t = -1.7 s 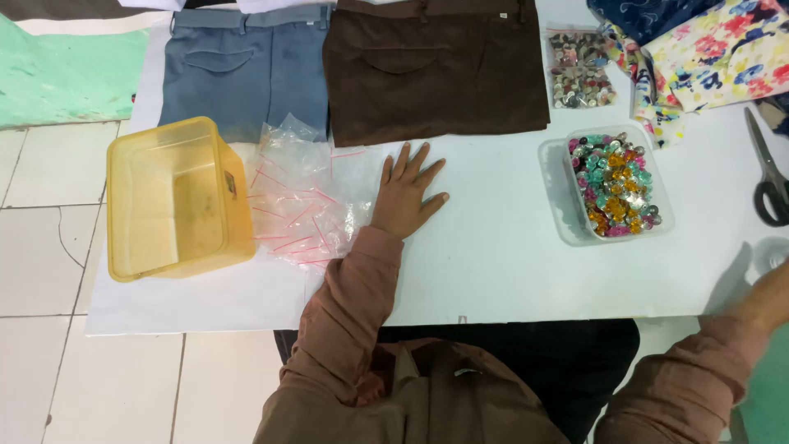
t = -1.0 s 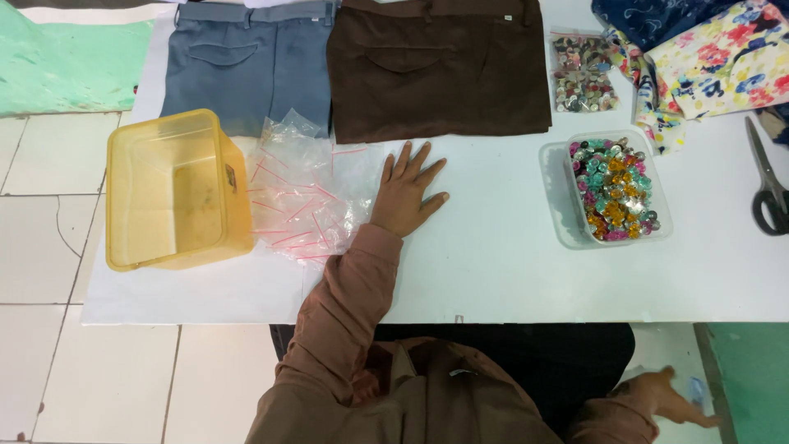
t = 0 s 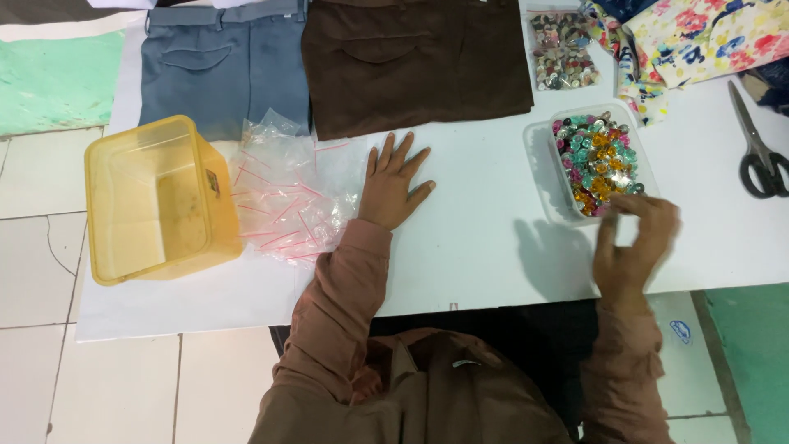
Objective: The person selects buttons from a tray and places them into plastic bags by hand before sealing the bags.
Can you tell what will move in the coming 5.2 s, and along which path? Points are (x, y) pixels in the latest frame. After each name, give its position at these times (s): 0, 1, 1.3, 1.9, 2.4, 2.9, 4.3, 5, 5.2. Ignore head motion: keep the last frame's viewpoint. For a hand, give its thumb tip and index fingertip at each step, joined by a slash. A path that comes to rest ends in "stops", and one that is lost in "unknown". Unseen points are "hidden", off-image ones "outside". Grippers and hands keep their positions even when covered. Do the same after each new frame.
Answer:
left hand: (431, 182)/(427, 150) (437, 176)/(432, 145) (446, 178)/(445, 142) (560, 223)/(577, 189) (547, 218)/(564, 179) (415, 179)/(407, 145) (415, 187)/(425, 155) stops
right hand: (611, 212)/(610, 203) (439, 179)/(432, 154) (465, 174)/(453, 153) (580, 156)/(573, 141) (602, 141)/(592, 132) (551, 140)/(535, 131) (432, 177)/(422, 177) (427, 180)/(417, 178) (432, 175)/(421, 170)

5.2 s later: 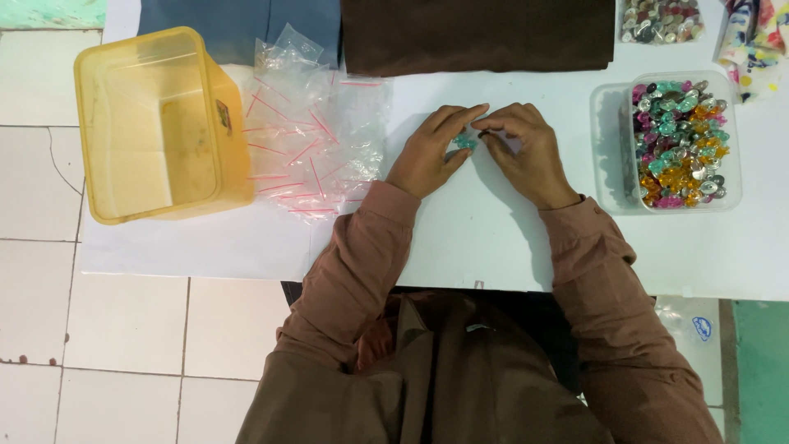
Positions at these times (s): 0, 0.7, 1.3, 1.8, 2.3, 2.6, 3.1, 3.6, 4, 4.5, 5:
bunch of teal buttons: (465, 141) (479, 141) (481, 142) stops
left hand: (468, 148)/(486, 106) (469, 151)/(489, 112) (473, 148)/(489, 112) (576, 205)/(608, 164) (628, 213)/(641, 186) (629, 213)/(653, 181) (654, 154)/(665, 162) (611, 141)/(633, 128) (472, 136)/(490, 124) (475, 158)/(488, 125) (476, 159)/(485, 123)
right hand: (487, 136)/(476, 128) (501, 135)/(489, 128) (498, 133)/(491, 130) (692, 116)/(692, 97) (685, 128)/(667, 112) (687, 123)/(687, 105) (723, 146)/(725, 124) (671, 152)/(678, 131) (517, 163)/(510, 152) (509, 187)/(510, 144) (493, 160)/(492, 120)

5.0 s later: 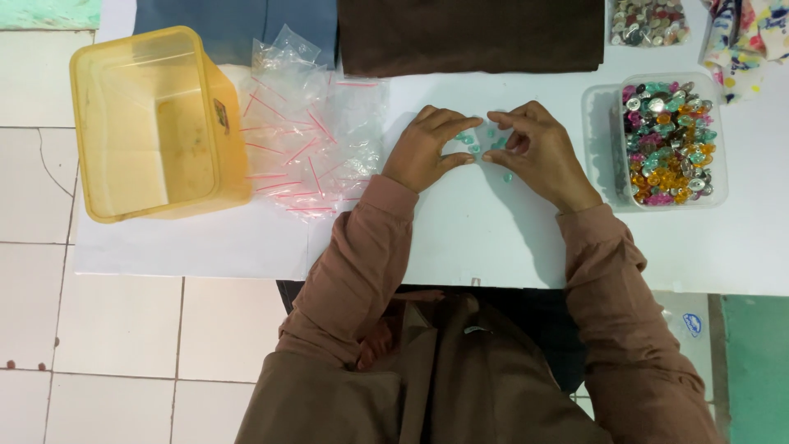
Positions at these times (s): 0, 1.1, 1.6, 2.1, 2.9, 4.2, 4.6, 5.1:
left hand: (473, 157)/(482, 121) (452, 153)/(458, 116) (471, 151)/(476, 125) (467, 143)/(472, 131) (455, 139)/(463, 129) (457, 138)/(462, 132) (466, 135)/(471, 125) (462, 137)/(467, 127)
right hand: (490, 157)/(489, 118) (485, 158)/(483, 122) (490, 150)/(495, 131) (499, 141)/(501, 123) (478, 149)/(485, 139) (476, 139)/(477, 134) (495, 143)/(498, 120) (501, 146)/(499, 126)

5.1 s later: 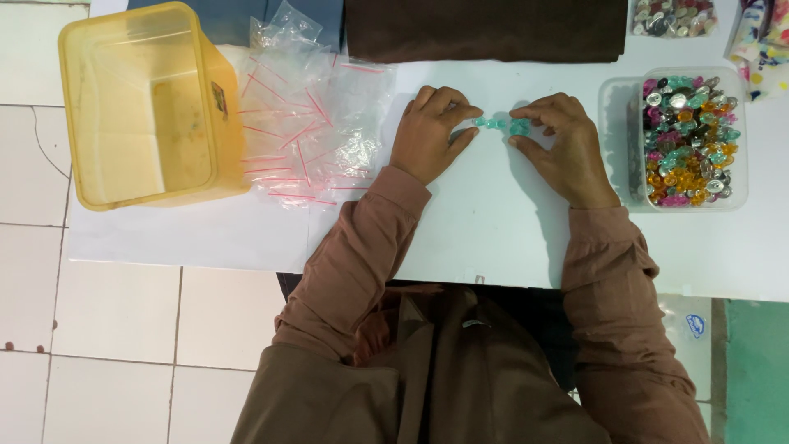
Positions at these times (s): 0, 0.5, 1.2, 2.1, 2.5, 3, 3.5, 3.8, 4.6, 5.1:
small clear zip bag: hidden hidden hidden (450, 95) (452, 93) (492, 116) (493, 121) (480, 110) (484, 111) (476, 115)
left hand: (471, 127)/(477, 116) (466, 137)/(470, 117) (368, 151)/(349, 120) (435, 76)/(463, 70) (450, 77)/(457, 76) (489, 107)/(497, 100) (488, 112)/(494, 105) (477, 97)/(482, 94) (484, 119)/(483, 97) (499, 140)/(487, 90)
right hand: (512, 138)/(512, 117) (503, 133)/(505, 115) (365, 138)/(351, 110) (467, 118)/(457, 125) (501, 118)/(503, 95) (514, 107)/(513, 93) (506, 103)/(498, 100) (492, 89)/(485, 87) (482, 116)/(486, 114) (474, 130)/(478, 131)

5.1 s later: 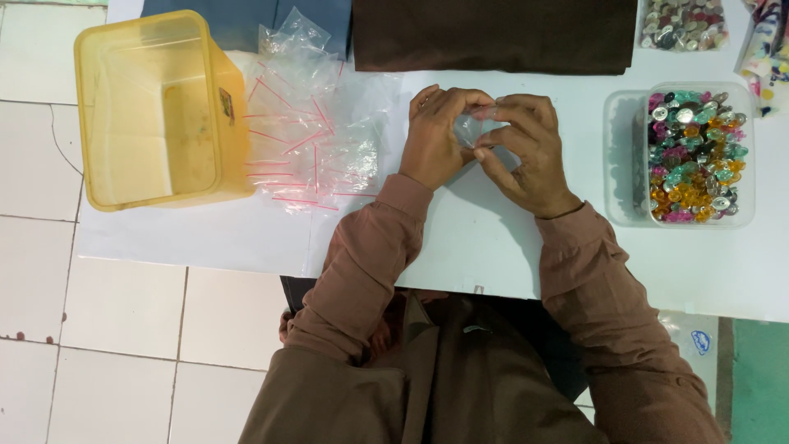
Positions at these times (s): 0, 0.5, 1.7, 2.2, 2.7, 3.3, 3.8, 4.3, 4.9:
bunch of teal buttons: (509, 137) (509, 137) (509, 137) (509, 137) (506, 122) (501, 95) (485, 103) hidden hidden
small clear zip bag: (478, 127) (477, 124) (477, 116) (475, 112) (473, 112) (480, 115) (478, 114) (473, 107) (468, 104)
left hand: (502, 152)/(491, 102) (497, 131)/(489, 99) (496, 126)/(483, 99) (491, 123)/(480, 95) (493, 122)/(481, 96) (503, 130)/(487, 101) (500, 126)/(483, 98) (495, 119)/(478, 93) (490, 114)/(473, 87)
right hand: (475, 143)/(479, 144) (499, 135)/(491, 121) (509, 104)/(505, 103) (513, 137)/(502, 117) (515, 136)/(503, 130) (500, 84)/(492, 80) (493, 91)/(480, 91) (513, 87)/(485, 82) (510, 136)/(497, 125)

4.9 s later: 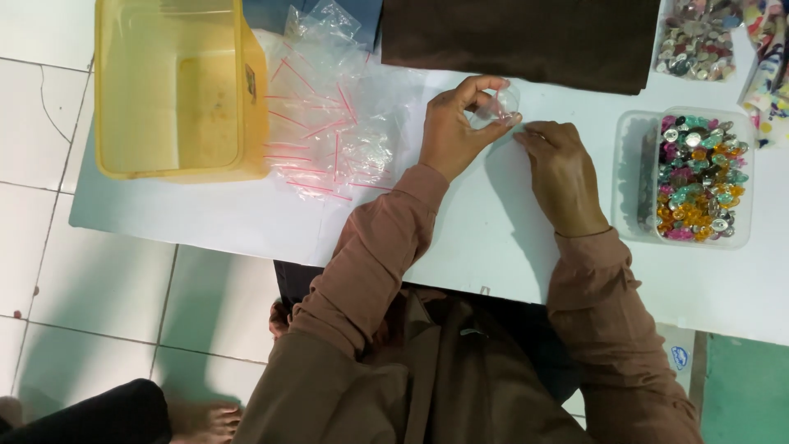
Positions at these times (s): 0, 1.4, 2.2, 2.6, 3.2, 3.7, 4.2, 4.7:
bunch of teal buttons: hidden (500, 148) (500, 140) (498, 139) (504, 132) stops
small clear zip bag: (497, 106) (511, 124) (517, 123) stops
left hand: (517, 118)/(504, 90) (512, 109)/(536, 106) (520, 106)/(522, 102) (520, 105)/(518, 107) (520, 107)/(517, 112) (523, 107)/(522, 104) stops
right hand: (529, 143)/(519, 130) (539, 104)/(536, 87) (532, 106)/(532, 107) (529, 107)/(530, 113) (532, 106)/(534, 118) (535, 104)/(537, 117) stops

